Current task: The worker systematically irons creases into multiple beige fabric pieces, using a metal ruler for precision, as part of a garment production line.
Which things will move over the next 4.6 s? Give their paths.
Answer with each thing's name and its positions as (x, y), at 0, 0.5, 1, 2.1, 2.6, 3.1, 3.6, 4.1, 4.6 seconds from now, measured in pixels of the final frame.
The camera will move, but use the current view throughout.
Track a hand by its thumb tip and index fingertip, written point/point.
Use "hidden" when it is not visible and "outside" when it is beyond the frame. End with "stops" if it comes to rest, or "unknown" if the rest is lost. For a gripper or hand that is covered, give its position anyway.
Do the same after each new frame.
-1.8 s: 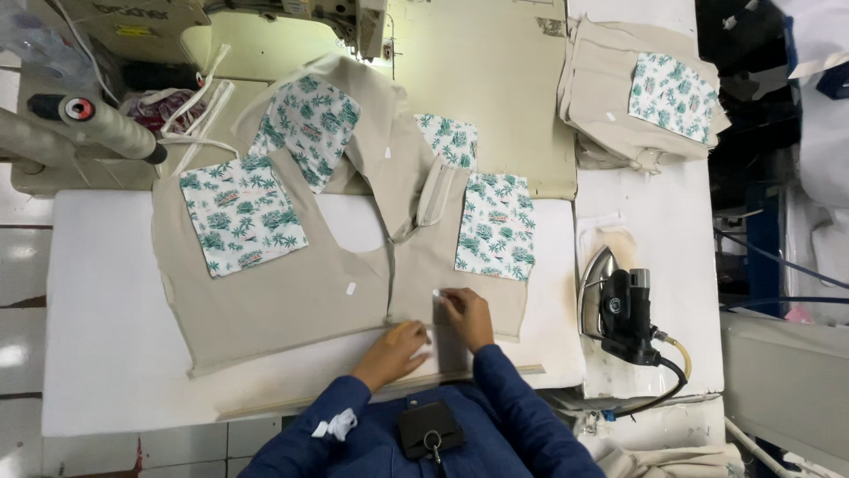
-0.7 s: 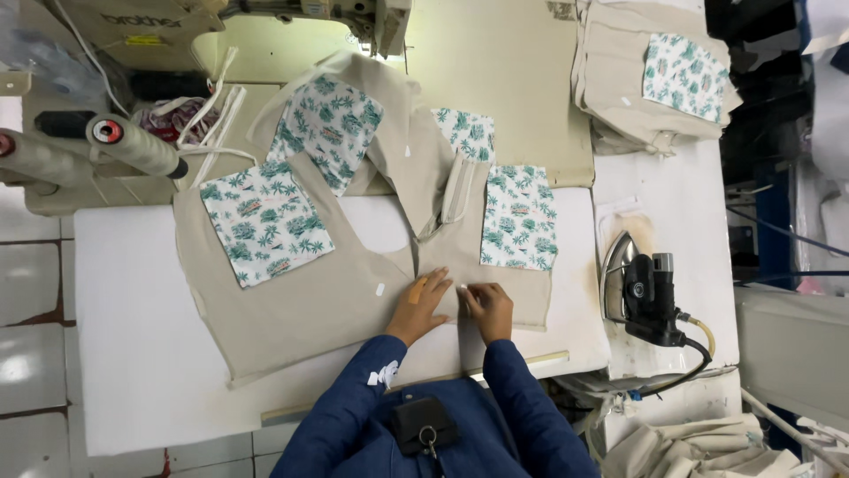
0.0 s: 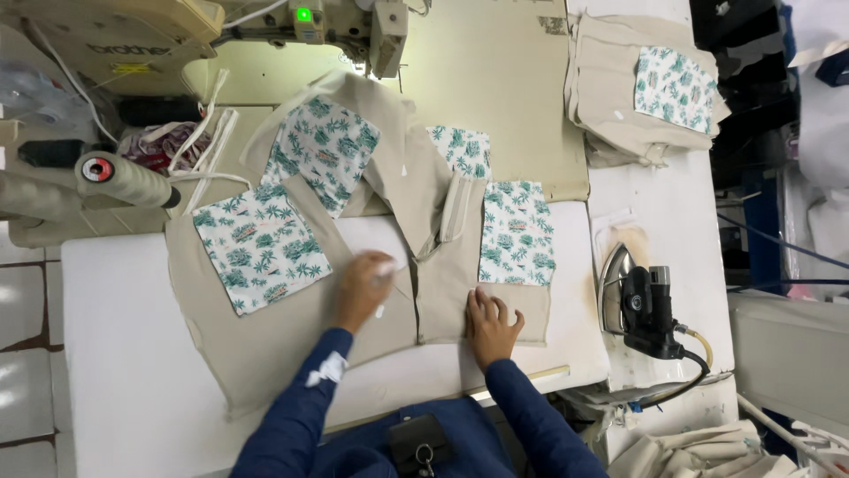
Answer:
beige shorts with floral pockets: (411, 272) (388, 258) (387, 263) (460, 255) (398, 367) (384, 253) (380, 257) (391, 294) (392, 292)
long metal ruler: (444, 402) (444, 402) (444, 402) (444, 402) (444, 402) (444, 402) (444, 402) (444, 402) (413, 408)
left hand: (398, 276)/(397, 267) (276, 233)/(269, 215) (233, 333)/(243, 333) (356, 259)/(335, 226) (263, 335)/(181, 355) (253, 311)/(213, 308) (187, 314)/(190, 322) (240, 415)/(226, 405) (381, 424)/(378, 410)
right hand: (473, 317)/(471, 301) (393, 252)/(387, 237) (313, 214)/(310, 207) (649, 356)/(646, 330) (597, 252)/(583, 235) (516, 288)/(535, 273) (549, 255)/(547, 251) (544, 333)/(559, 322) (441, 400)/(449, 384)

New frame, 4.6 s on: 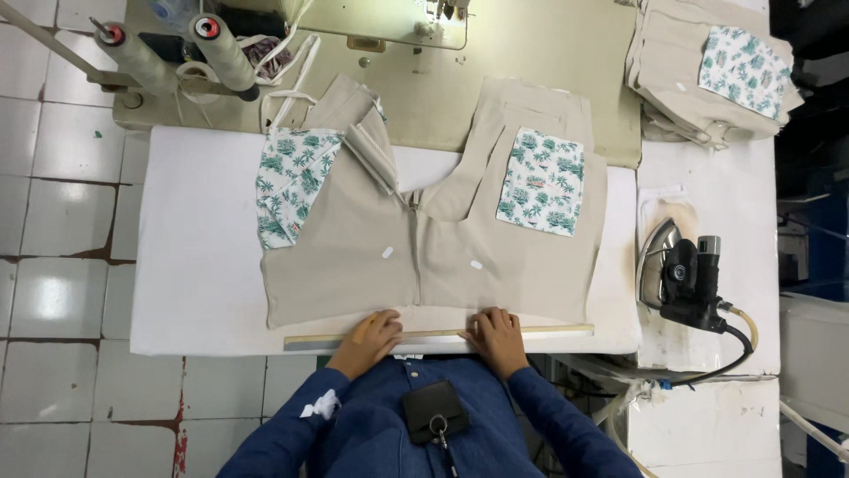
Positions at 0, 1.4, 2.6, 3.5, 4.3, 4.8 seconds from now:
long metal ruler: (438, 336) (397, 282) (432, 287) (446, 289) stops
black and silver steam iron: (679, 275) (679, 275) (679, 275) (690, 278) (631, 330) (547, 328)
left hand: (404, 347)/(402, 336) (382, 300)/(371, 294) (550, 322)/(544, 317) (558, 317)/(561, 320) (545, 321)/(549, 311) (467, 311)/(460, 307)
right hand: (464, 342)/(474, 328) (515, 304)/(517, 297) (566, 318)/(573, 315) (699, 237)/(706, 248) (603, 348)/(607, 343) (520, 349)/(532, 344)

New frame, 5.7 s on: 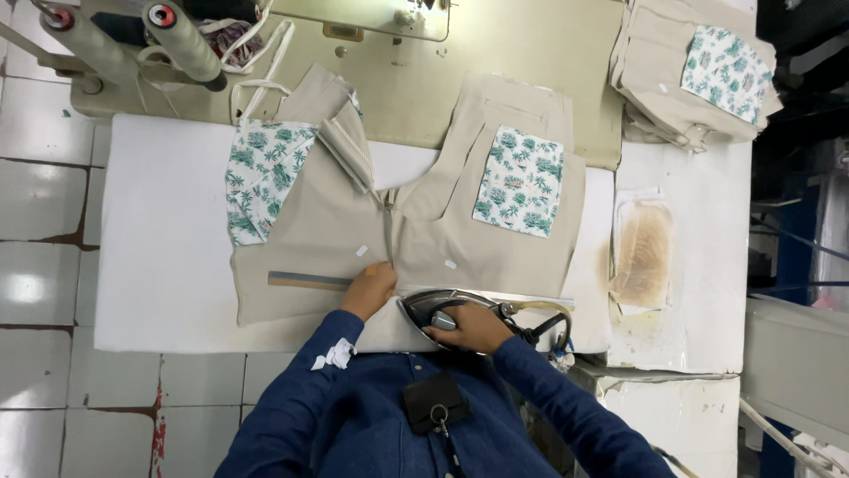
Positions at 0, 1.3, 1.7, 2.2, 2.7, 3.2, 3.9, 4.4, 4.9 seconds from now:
long metal ruler: (418, 291) (362, 291) (362, 287) (361, 287) (363, 287) (362, 287) (365, 286) (365, 286) (351, 290)
black and silver steam iron: (454, 320) (410, 314) (404, 315) (373, 317) (332, 320) (313, 321) (295, 320) (244, 318) (478, 322)
left hand: (396, 292)/(394, 291) (352, 302)/(345, 300) (338, 306)/(329, 306) (311, 309)/(300, 311) (285, 309)/(275, 312) (250, 313)/(244, 319) (145, 359)/(144, 348) (166, 388)/(162, 381) (359, 281)/(362, 275)
right hand: (422, 337)/(441, 332) (389, 344)/(409, 332) (380, 343)/(400, 331) (343, 337)/(364, 326) (297, 345)/(323, 331) (275, 345)/(306, 330) (251, 350)/(285, 330) (189, 357)/(229, 340) (463, 311)/(476, 323)

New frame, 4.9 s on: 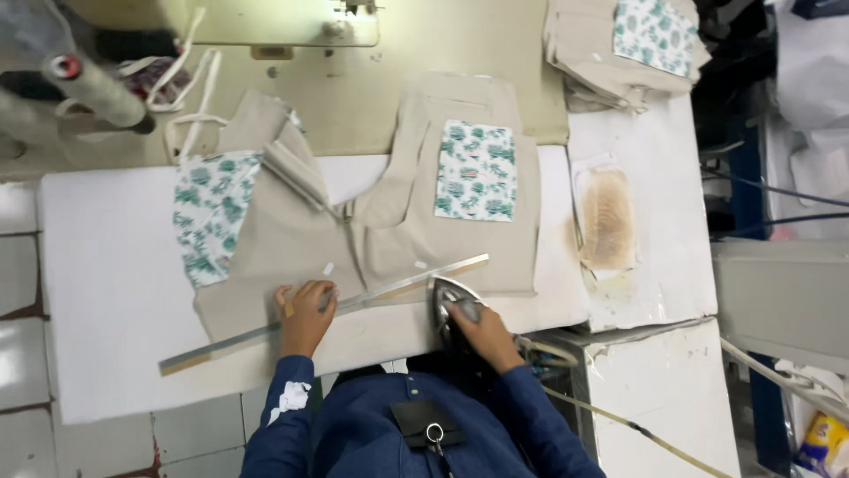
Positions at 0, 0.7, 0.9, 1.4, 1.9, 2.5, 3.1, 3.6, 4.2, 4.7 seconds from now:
beige shorts with floral pockets: (371, 232) (371, 232) (371, 232) (372, 235) (376, 202) (367, 184) (377, 182) (368, 232) (403, 220) (403, 220)
long metal ruler: (329, 312) (405, 311) (423, 339) (499, 299) stops
black and silver steam iron: (460, 319) (615, 240) (608, 226) (622, 228) stops
white fabric drawstring: (199, 113) (199, 113) (199, 113) (199, 113) (199, 113) (199, 113) (199, 113) (199, 113) (188, 115) (220, 139)
left hand: (336, 302)/(337, 295) (416, 334)/(415, 310) (450, 357)/(449, 334) (273, 183)/(262, 140) (299, 139)/(291, 98) (265, 106)/(240, 112) (434, 252)/(448, 255) (423, 278)/(417, 264) (255, 153)/(202, 122) (252, 216)/(262, 213)
right hand: (443, 311)/(459, 320) (636, 198)/(633, 230) (637, 189)/(652, 200) (477, 147)/(478, 122) (474, 147)/(479, 144) (469, 117)/(471, 122) (422, 288)/(427, 267) (406, 279)/(405, 280) (599, 223)/(631, 204) (625, 209)/(633, 227)

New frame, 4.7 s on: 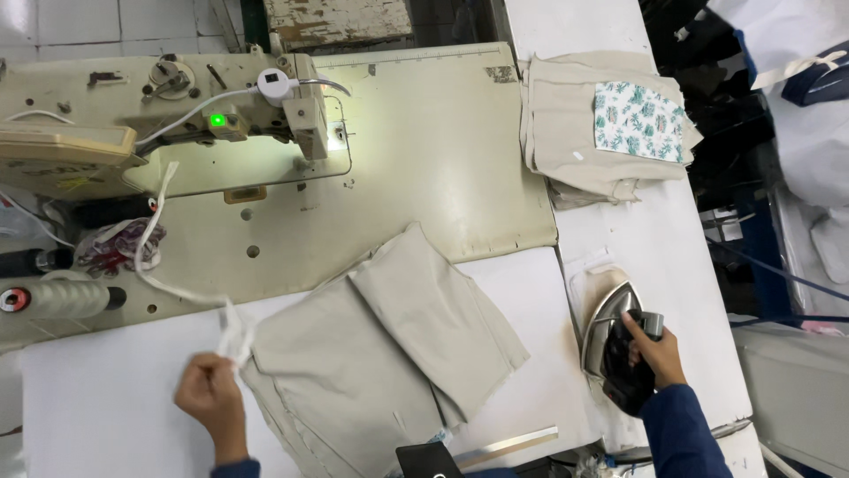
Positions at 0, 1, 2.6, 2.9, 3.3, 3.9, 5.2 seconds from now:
beige shorts with floral pockets: (385, 352) (385, 352) (435, 441) outside outside outside hidden
black and silver steam iron: (621, 345) (517, 351) (636, 346) stops
white fabric drawstring: (192, 295) (293, 327) (253, 306) (351, 357) outside outside hidden
left hand: (221, 380)/(232, 376) (366, 408)/(364, 416) (205, 357)/(181, 333) (383, 385)/(381, 366) outside outside (482, 359)/(488, 343)
right hand: (625, 323)/(637, 342) (499, 355)/(511, 347) outside outside outside outside (610, 194)/(629, 177)

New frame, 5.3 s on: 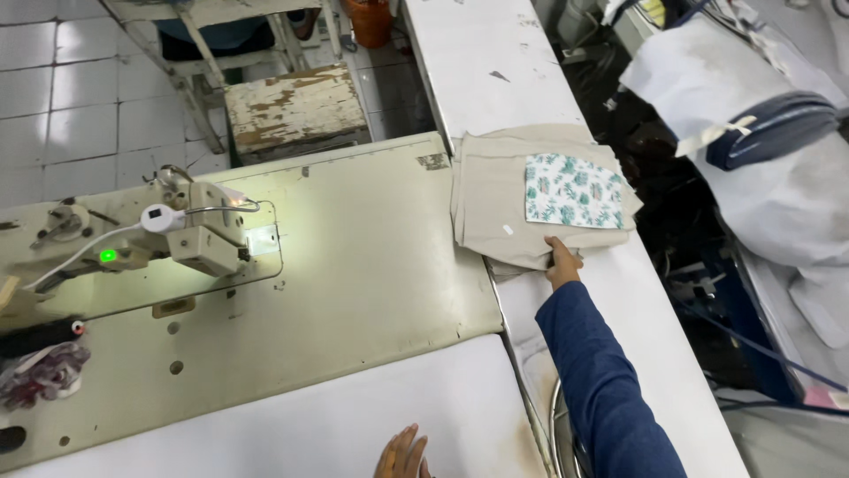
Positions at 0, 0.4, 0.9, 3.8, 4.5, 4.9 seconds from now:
stack of beige shorts with floral pockets: (544, 195) (519, 269) outside outside stops
beige shorts with floral pockets: hidden hidden hidden outside (287, 470) (305, 468)
left hand: (424, 459)/(428, 441) (421, 462)/(425, 443) outside outside outside outside
right hand: (548, 237)/(569, 257) (562, 291)/(573, 294) (392, 444)/(390, 429) (560, 451)/(541, 450) (497, 477)/(507, 460) (498, 469)/outside

